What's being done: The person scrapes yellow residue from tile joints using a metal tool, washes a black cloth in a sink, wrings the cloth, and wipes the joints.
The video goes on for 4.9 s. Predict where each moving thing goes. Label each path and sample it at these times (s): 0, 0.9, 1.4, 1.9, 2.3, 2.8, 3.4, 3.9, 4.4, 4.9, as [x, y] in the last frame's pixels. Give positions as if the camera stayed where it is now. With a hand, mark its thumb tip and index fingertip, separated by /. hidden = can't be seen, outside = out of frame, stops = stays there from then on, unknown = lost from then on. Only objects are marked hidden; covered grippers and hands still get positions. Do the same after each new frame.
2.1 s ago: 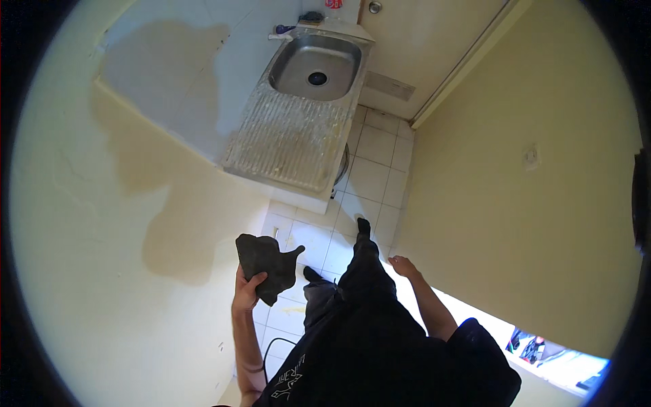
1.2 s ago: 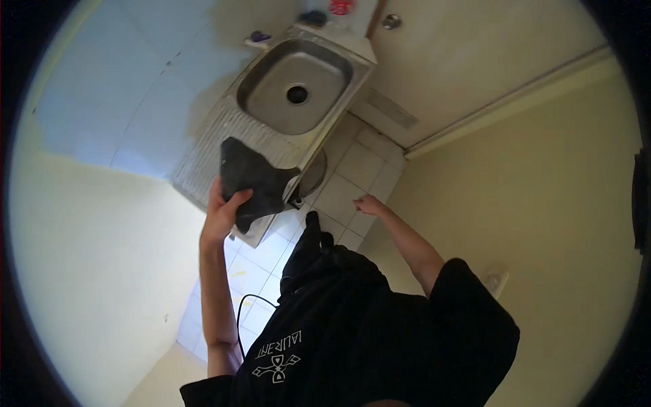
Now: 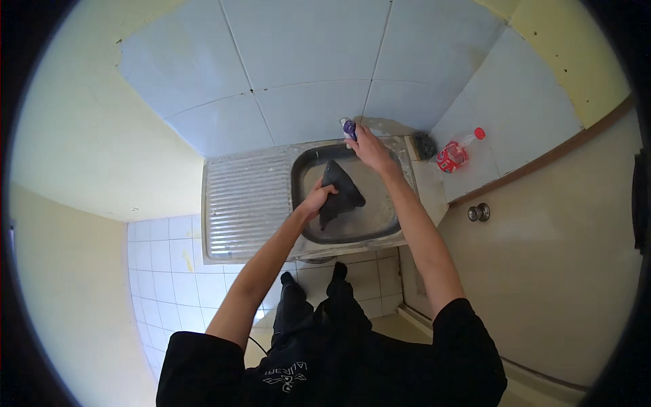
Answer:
black cloth: [341, 193] [346, 177] [353, 187] [346, 184] [344, 184] [344, 193] [341, 187] [351, 186] [352, 183] [360, 186]
left hand: [336, 192]/[337, 181] [344, 168]/[346, 165] [350, 170]/[355, 173] [331, 168]/[338, 169] [330, 175]/[334, 181] [334, 166]/[344, 169] [324, 167]/[335, 169] [327, 187]/[339, 195] [322, 170]/[331, 166] [347, 169]/[346, 171]
right hand: [351, 137]/[360, 125] [355, 138]/[355, 128] [359, 167]/[353, 171] [351, 164]/[352, 162] [348, 158]/[345, 161] [337, 164]/[343, 167] [334, 170]/[334, 172] [358, 161]/[353, 164] [366, 162]/[367, 166] [368, 169]/[372, 172]

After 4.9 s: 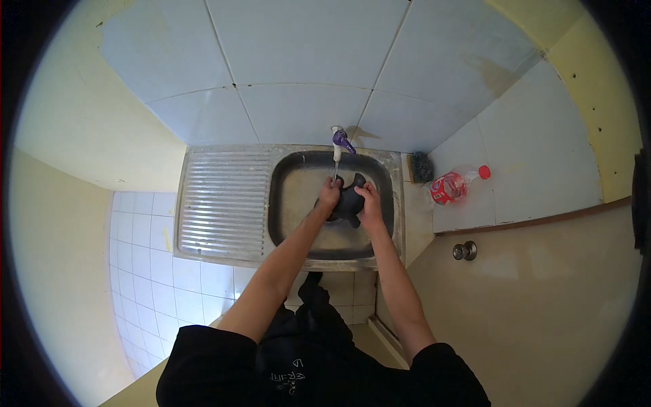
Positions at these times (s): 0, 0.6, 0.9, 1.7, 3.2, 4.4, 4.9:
black cloth: [349, 200] [331, 196] [319, 183] [320, 183] [343, 197] [339, 192] [339, 191]
left hand: [340, 179]/[338, 180] [328, 165]/[328, 161] [313, 157]/[316, 154] [298, 157]/[304, 156] [336, 172]/[353, 180] [327, 171]/[342, 173] [327, 170]/[341, 172]
right hand: [359, 186]/[363, 190] [341, 192]/[340, 186] [331, 186]/[325, 173] [337, 175]/[333, 172] [341, 173]/[344, 182] [349, 176]/[353, 170] [351, 172]/[353, 167]

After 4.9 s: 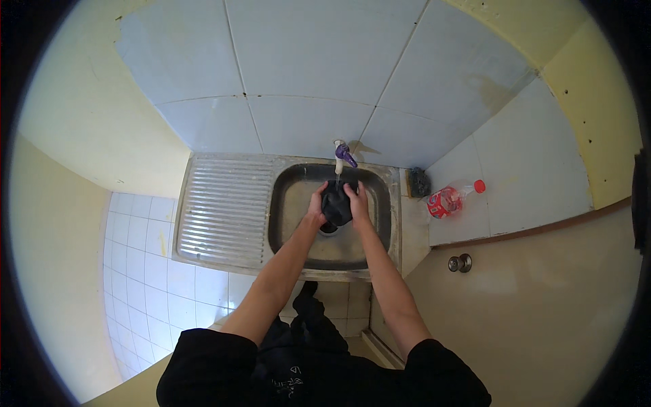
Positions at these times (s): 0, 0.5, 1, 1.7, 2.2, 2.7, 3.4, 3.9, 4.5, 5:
left hand: [326, 181]/[339, 184] [331, 175]/[338, 185] [330, 181]/[340, 182] [311, 190]/[304, 182] [320, 196]/[316, 187] [322, 196]/[321, 189] [326, 198]/[333, 197] [331, 191]/[344, 198] [332, 183]/[343, 190] [332, 187]/[343, 191]
right hand: [349, 184]/[351, 179] [330, 184]/[337, 188] [331, 182]/[335, 187] [344, 180]/[348, 176] [346, 186]/[346, 182] [349, 188]/[345, 193] [347, 187]/[342, 187] [349, 184]/[341, 181] [349, 181]/[345, 182] [343, 187]/[345, 187]

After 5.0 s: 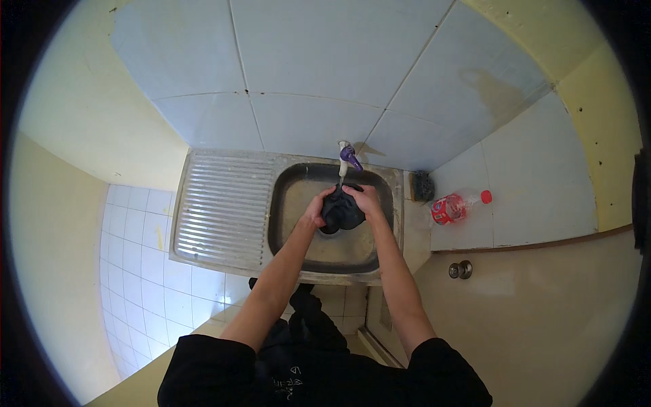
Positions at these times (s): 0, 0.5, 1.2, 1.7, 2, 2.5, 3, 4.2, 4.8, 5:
black cloth: [342, 209] [339, 208] [340, 208] [328, 211] [336, 206] [354, 203] [342, 198] [330, 197] [336, 196] [346, 200]
left hand: [331, 187]/[342, 192] [330, 187]/[340, 192] [325, 193]/[338, 196] [316, 206]/[325, 209] [321, 208]/[313, 198] [336, 204]/[333, 195] [331, 189]/[342, 189] [315, 176]/[324, 191] [334, 177]/[343, 179] [343, 182]/[346, 176]
right hand: [343, 189]/[345, 187] [340, 189]/[341, 189] [344, 186]/[342, 185] [337, 181]/[333, 180] [354, 183]/[349, 176] [369, 199]/[368, 198] [327, 206]/[342, 191] [329, 192]/[328, 192] [326, 197]/[331, 202] [333, 204]/[335, 210]

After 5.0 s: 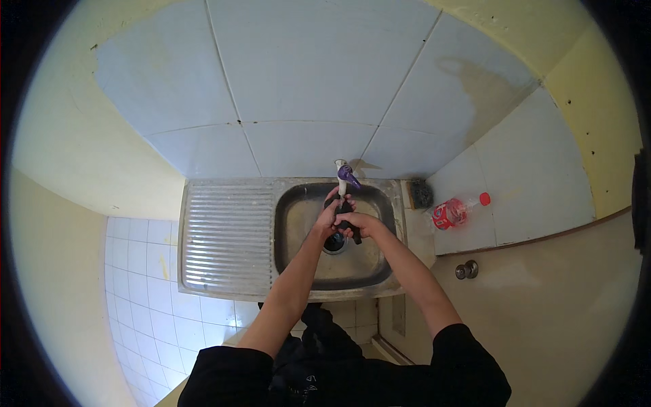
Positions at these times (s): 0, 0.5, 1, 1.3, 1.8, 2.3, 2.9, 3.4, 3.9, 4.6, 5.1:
black cloth: [345, 216] [337, 231] [318, 236] [326, 237] [326, 218] [331, 224] [340, 225] [346, 224] [353, 218] [349, 220] [326, 221]
left hand: [339, 198]/[341, 191] [332, 206]/[334, 213] [318, 213]/[317, 224] [319, 213]/[321, 220] [319, 195]/[325, 201] [318, 209]/[326, 210] [320, 217]/[331, 212] [327, 206]/[341, 209] [336, 197]/[350, 203] [342, 196]/[351, 204] [314, 203]/[325, 206]
right hand: [332, 221]/[334, 226] [325, 245]/[330, 245] [315, 250]/[327, 248] [322, 248]/[331, 243] [318, 222]/[321, 223] [344, 209]/[329, 212] [357, 216]/[342, 215] [362, 216]/[348, 214] [370, 215]/[355, 210] [371, 216]/[357, 212] [338, 200]/[326, 204]

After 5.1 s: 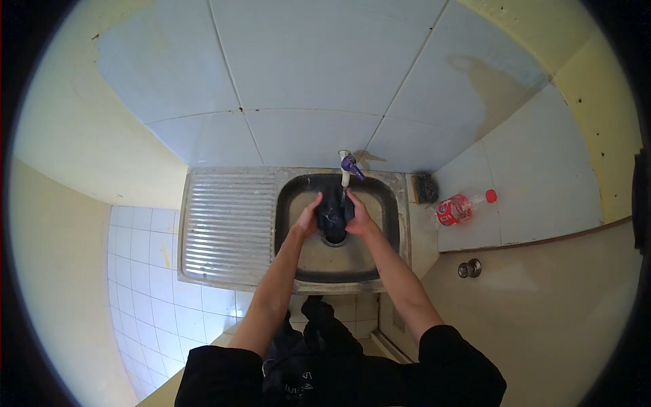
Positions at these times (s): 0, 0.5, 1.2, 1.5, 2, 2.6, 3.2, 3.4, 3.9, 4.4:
black cloth: [334, 213] [337, 214] [349, 220] [349, 214] [348, 214] [336, 224] [312, 222] [325, 222] [341, 206] [348, 207]
left hand: [322, 194]/[334, 198] [331, 200]/[334, 200] [346, 206]/[350, 207] [343, 197]/[351, 202] [342, 193]/[352, 195] [342, 200]/[341, 209] [308, 192]/[313, 208] [310, 193]/[318, 207] [322, 186]/[330, 192] [333, 221]/[335, 218]
right hand: [347, 193]/[334, 196] [348, 202]/[336, 202] [348, 217]/[341, 216] [345, 215]/[339, 212] [338, 205]/[340, 212] [327, 236]/[335, 239] [310, 233]/[318, 230] [314, 230]/[323, 228] [334, 201]/[333, 196] [347, 202]/[346, 196]

